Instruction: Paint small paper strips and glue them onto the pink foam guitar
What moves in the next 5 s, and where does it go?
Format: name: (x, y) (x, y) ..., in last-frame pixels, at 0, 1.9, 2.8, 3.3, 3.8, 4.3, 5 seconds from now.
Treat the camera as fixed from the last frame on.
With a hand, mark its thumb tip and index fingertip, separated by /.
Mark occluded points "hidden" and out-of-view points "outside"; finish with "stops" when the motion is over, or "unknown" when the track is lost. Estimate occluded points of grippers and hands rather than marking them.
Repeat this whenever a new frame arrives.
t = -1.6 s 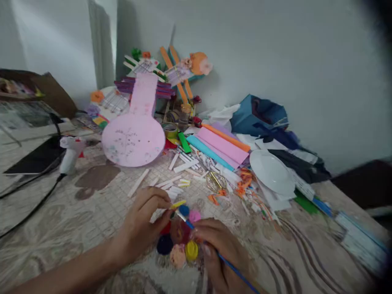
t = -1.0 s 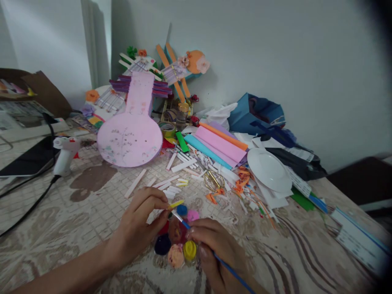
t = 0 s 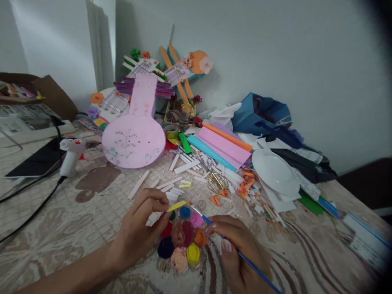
blue paintbrush: (236, 251) hidden (219, 256) (249, 229) (246, 221) (248, 211) (244, 201)
small yellow-painted paper strip: (176, 206) (176, 204) (178, 208) (171, 189) (170, 184) (186, 188) (188, 192)
left hand: (164, 209)/(166, 214) (165, 208)/(167, 210) (167, 211)/(168, 218) (165, 192)/(162, 197) (164, 187)/(161, 190) (183, 185)/(181, 188) (166, 193)/(169, 195)

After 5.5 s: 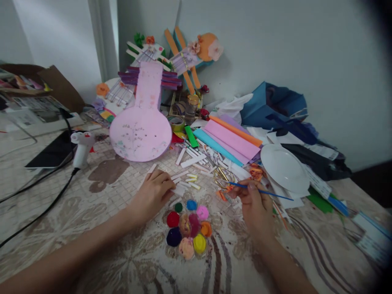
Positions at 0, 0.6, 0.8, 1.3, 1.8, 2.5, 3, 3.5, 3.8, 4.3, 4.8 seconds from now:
blue paintbrush: (255, 190) (245, 212) (237, 219) (230, 220) (249, 209) (231, 239) (226, 239) (217, 241) (214, 245) (217, 241) (214, 244)
small white paper strip, painted yellow: (178, 192) (179, 191) (179, 193) (183, 198) (183, 200) (180, 195) (182, 196) (182, 198) stops
left hand: (172, 191)/(175, 192) (173, 194)/(172, 192) (177, 197)/(175, 194) (180, 202)/(178, 200) (179, 204)/(179, 202) (172, 198)/(173, 199) (172, 200)/(175, 200) (172, 202)/(174, 206) (171, 204)/(174, 207) stops
right hand: (248, 185)/(240, 185) (234, 211)/(230, 220) (227, 221)/(223, 231) (221, 222)/(217, 231) (242, 207)/(231, 210) (221, 238)/(209, 223) (218, 243)/(207, 224) (214, 249)/(203, 229) (212, 248)/(198, 231) (211, 245)/(199, 229) (213, 242)/(200, 229)

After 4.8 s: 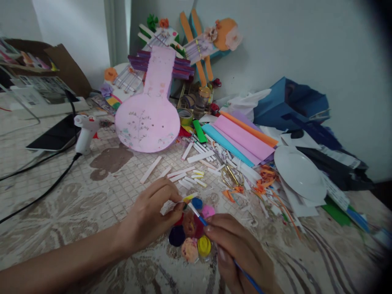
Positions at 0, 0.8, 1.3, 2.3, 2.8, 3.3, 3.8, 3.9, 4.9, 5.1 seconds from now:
blue paintbrush: (227, 251) (240, 245) (234, 248) (236, 248) (229, 250) (227, 252) (240, 246) (247, 242) (246, 244) (243, 246)
right hand: (225, 248)/(211, 231) (230, 241)/(218, 224) (226, 244)/(214, 227) (228, 245)/(215, 228) (225, 247)/(211, 231) (225, 248)/(212, 234) (231, 239)/(219, 224) stops

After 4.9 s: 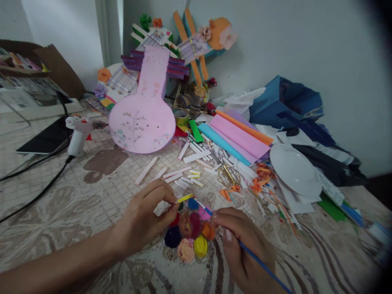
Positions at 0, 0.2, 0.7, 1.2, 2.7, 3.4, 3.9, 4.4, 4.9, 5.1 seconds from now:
blue paintbrush: (240, 243) (237, 246) (271, 234) (268, 234) (246, 232) (244, 237) (283, 236) (271, 232) stops
left hand: (174, 204)/(173, 208) (174, 203)/(173, 205) (180, 194)/(176, 195) (180, 195)/(176, 195) (181, 198)/(177, 198) (182, 200)/(178, 199) stops
right hand: (227, 237)/(215, 223) (227, 236)/(215, 223) (252, 223)/(238, 214) (249, 224)/(236, 214) (231, 230)/(228, 245) (229, 235)/(226, 248) (260, 224)/(244, 219) (252, 222)/(238, 218) (249, 221)/(234, 218) (252, 221)/(237, 218)

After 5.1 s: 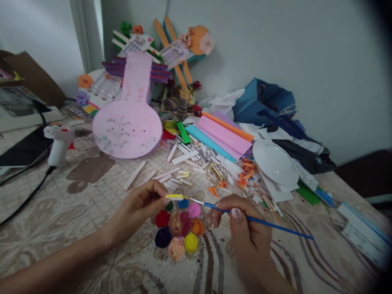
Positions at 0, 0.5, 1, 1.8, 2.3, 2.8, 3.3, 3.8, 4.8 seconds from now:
blue paintbrush: (245, 217) (243, 218) (242, 216) (242, 216) (244, 221) (236, 234) (220, 240) (228, 233) (230, 223)
small white paper strip, painted yellow: (175, 197) (175, 197) (174, 197) (175, 196) (174, 193) (173, 193) (174, 198) (174, 198) (177, 204)
left hand: (170, 199)/(166, 201) (170, 200)/(167, 201) (170, 199)/(166, 201) (171, 200)/(166, 203) (169, 197)/(163, 202) (164, 198)/(162, 206) (166, 206)/(166, 208) (165, 206)/(166, 211) (167, 215)/(168, 216)
right hand: (231, 211)/(217, 210) (230, 212)/(217, 210) (228, 211)/(215, 209) (229, 211)/(215, 209) (232, 216)/(217, 213) (219, 229)/(206, 220) (210, 240)/(196, 227) (212, 231)/(198, 221) (216, 227)/(211, 241)

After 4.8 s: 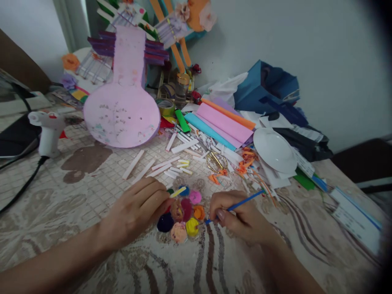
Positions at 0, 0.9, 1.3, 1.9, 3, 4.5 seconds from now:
blue paintbrush: (232, 208) (239, 231) (226, 234) (228, 232) (240, 221) (238, 223)
right hand: (218, 212)/(213, 225) (223, 227)/(209, 219) (214, 229)/(200, 219) (216, 225)/(203, 217) (221, 215)/(209, 208) (222, 219)/(210, 211)

